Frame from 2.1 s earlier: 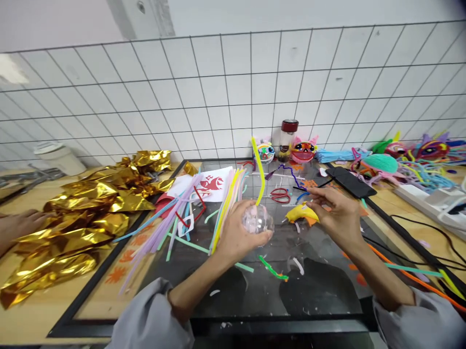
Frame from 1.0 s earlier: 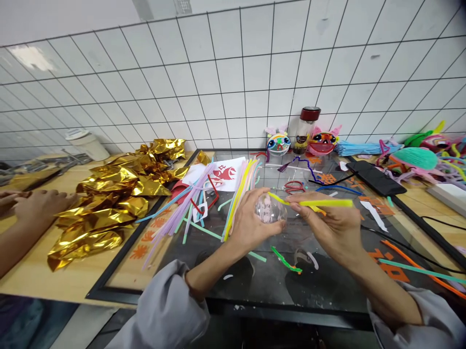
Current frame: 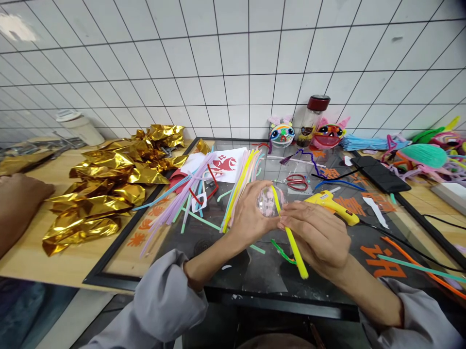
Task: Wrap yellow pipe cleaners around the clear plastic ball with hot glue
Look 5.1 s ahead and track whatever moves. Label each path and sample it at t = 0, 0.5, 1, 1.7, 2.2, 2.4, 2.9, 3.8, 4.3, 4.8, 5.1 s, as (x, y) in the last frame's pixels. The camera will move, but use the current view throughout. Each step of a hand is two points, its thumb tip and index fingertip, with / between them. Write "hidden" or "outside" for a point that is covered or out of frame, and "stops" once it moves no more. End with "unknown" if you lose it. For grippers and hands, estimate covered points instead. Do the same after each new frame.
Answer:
yellow pipe cleaner: (289, 233) (284, 235) (281, 236) (279, 237) (276, 237) (276, 237) (274, 236) (270, 240) (267, 242) (268, 243) (269, 246)
left hand: (279, 216)/(273, 186) (280, 214)/(274, 187) (277, 214)/(275, 188) (274, 215)/(274, 189) (274, 214)/(274, 190) (274, 214)/(274, 190) (273, 214)/(274, 189) (271, 215)/(277, 192) (275, 213)/(278, 191) stops
right hand: (286, 224)/(278, 229) (282, 227)/(276, 231) (282, 227)/(273, 232) (279, 228)/(273, 231) (277, 228)/(272, 230) (277, 228)/(271, 230) (279, 228)/(270, 231) (274, 229)/(270, 232) (286, 237)/(268, 231) (287, 220)/(272, 216) (285, 215)/(276, 214)

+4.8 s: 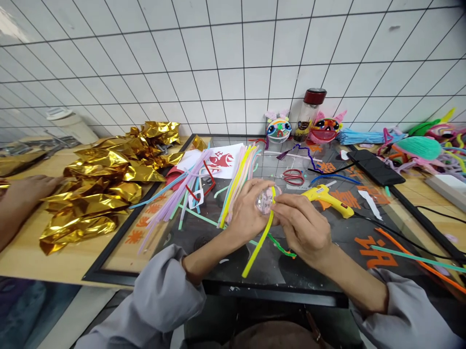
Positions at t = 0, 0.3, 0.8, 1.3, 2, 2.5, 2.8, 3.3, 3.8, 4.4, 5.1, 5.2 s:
right hand: (282, 214)/(267, 210) (280, 209)/(271, 208) (281, 209)/(269, 204) (272, 209)/(279, 180) (274, 210)/(275, 194) (272, 210)/(278, 183) (271, 210)/(277, 183) (274, 209)/(275, 191) (273, 210)/(279, 182) (274, 209)/(275, 189) (276, 209)/(276, 192) (276, 209)/(274, 196)

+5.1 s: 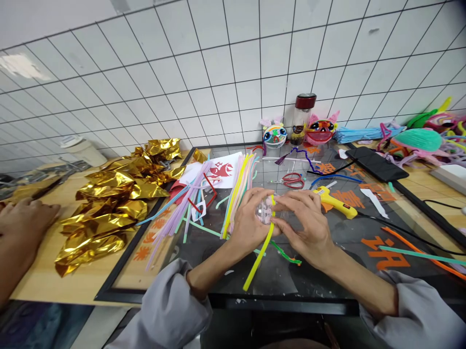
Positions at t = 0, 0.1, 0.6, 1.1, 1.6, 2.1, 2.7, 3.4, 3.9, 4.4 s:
right hand: (275, 216)/(273, 200) (276, 216)/(271, 203) (271, 216)/(276, 184) (272, 217)/(274, 189) (273, 215)/(274, 199) (271, 215)/(274, 197) (275, 215)/(272, 198) (271, 217)/(274, 193) (273, 217)/(275, 202) (279, 217)/(276, 205)

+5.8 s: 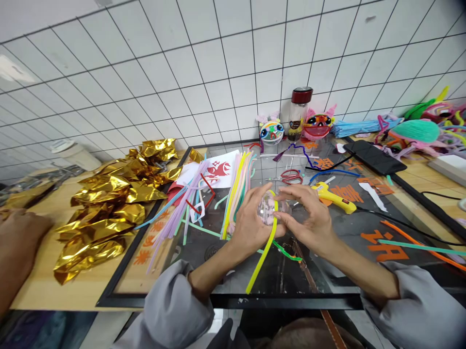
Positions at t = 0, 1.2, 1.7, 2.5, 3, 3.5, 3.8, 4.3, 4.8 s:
clear plastic ball: (271, 208) (264, 213) (265, 217) (267, 217) (271, 215) stops
yellow pipe cleaner: (269, 244) (248, 230) (241, 221) (244, 221) (247, 217) (250, 203) (252, 197) (255, 187) (259, 181)
left hand: (279, 225)/(273, 186) (277, 214)/(269, 190) (275, 212)/(271, 192) (283, 215)/(274, 190) (282, 231)/(273, 183) (281, 241)/(276, 182) (282, 237)/(277, 186) (280, 258)/(277, 186) (281, 257)/(276, 189)
right hand: (275, 212)/(278, 192) (266, 236)/(261, 196) (266, 235)/(259, 196) (269, 233)/(266, 188) (270, 233)/(271, 185) (272, 233)/(277, 176) (272, 235)/(279, 172) stops

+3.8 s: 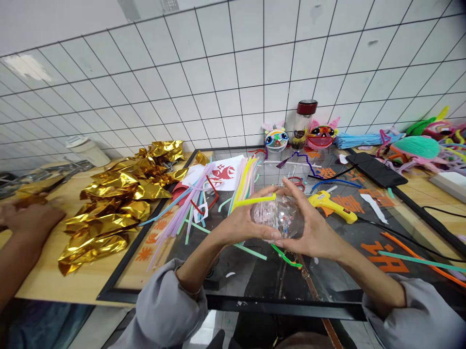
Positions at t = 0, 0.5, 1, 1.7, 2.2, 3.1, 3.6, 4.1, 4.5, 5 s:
clear plastic ball: (277, 217) (277, 218) (277, 219) (277, 219) (279, 219) (278, 222) (277, 225) (279, 226) (282, 224) (279, 227)
yellow pipe cleaner: (256, 201) (259, 191) (263, 186) (263, 181) (264, 189) (270, 213) (267, 213) (263, 207) (266, 201) (260, 219)
left hand: (284, 241)/(280, 192) (281, 261)/(281, 192) (282, 261)/(279, 194) (284, 262)/(280, 193) (283, 252)/(278, 196) (282, 254)/(281, 200) (284, 263)/(282, 203) (287, 260)/(288, 210) (291, 263)/(286, 204) (286, 263)/(281, 200)
right hand: (274, 239)/(283, 178) (275, 241)/(284, 176) (274, 240)/(281, 177) (275, 238)/(281, 178) (276, 241)/(281, 179) (277, 249)/(286, 190) (277, 253)/(281, 190) (280, 256)/(280, 187) (283, 256)/(281, 183) (278, 260)/(280, 188)

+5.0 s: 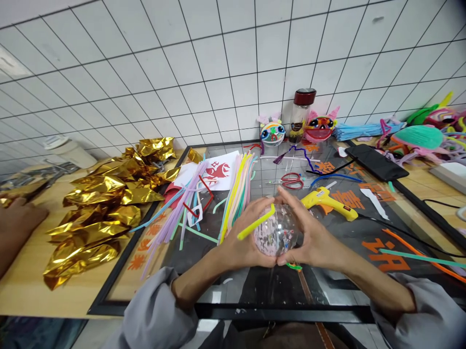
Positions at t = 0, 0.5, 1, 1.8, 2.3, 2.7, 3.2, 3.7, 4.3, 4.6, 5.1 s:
yellow pipe cleaner: (257, 223) (257, 229) (259, 217) (257, 211) (257, 198) (257, 198) (256, 204) (254, 209) (254, 191) (254, 186) (251, 185)
left hand: (285, 267)/(279, 202) (284, 269)/(280, 204) (283, 260)/(281, 216) (286, 269)/(279, 215) (276, 245)/(273, 210) (274, 244)/(272, 206) (283, 263)/(272, 209) (282, 258)/(280, 225) (275, 235)/(271, 205) (272, 224)/(271, 203) (280, 233)/(274, 212)
right hand: (276, 266)/(278, 188) (275, 271)/(278, 191) (281, 254)/(273, 197) (277, 236)/(277, 211) (277, 231)/(277, 212) (277, 232)/(278, 211) (275, 234)/(278, 212) (275, 238)/(277, 215) (274, 227)/(277, 214) (271, 217)/(277, 215) (271, 210)/(276, 211)

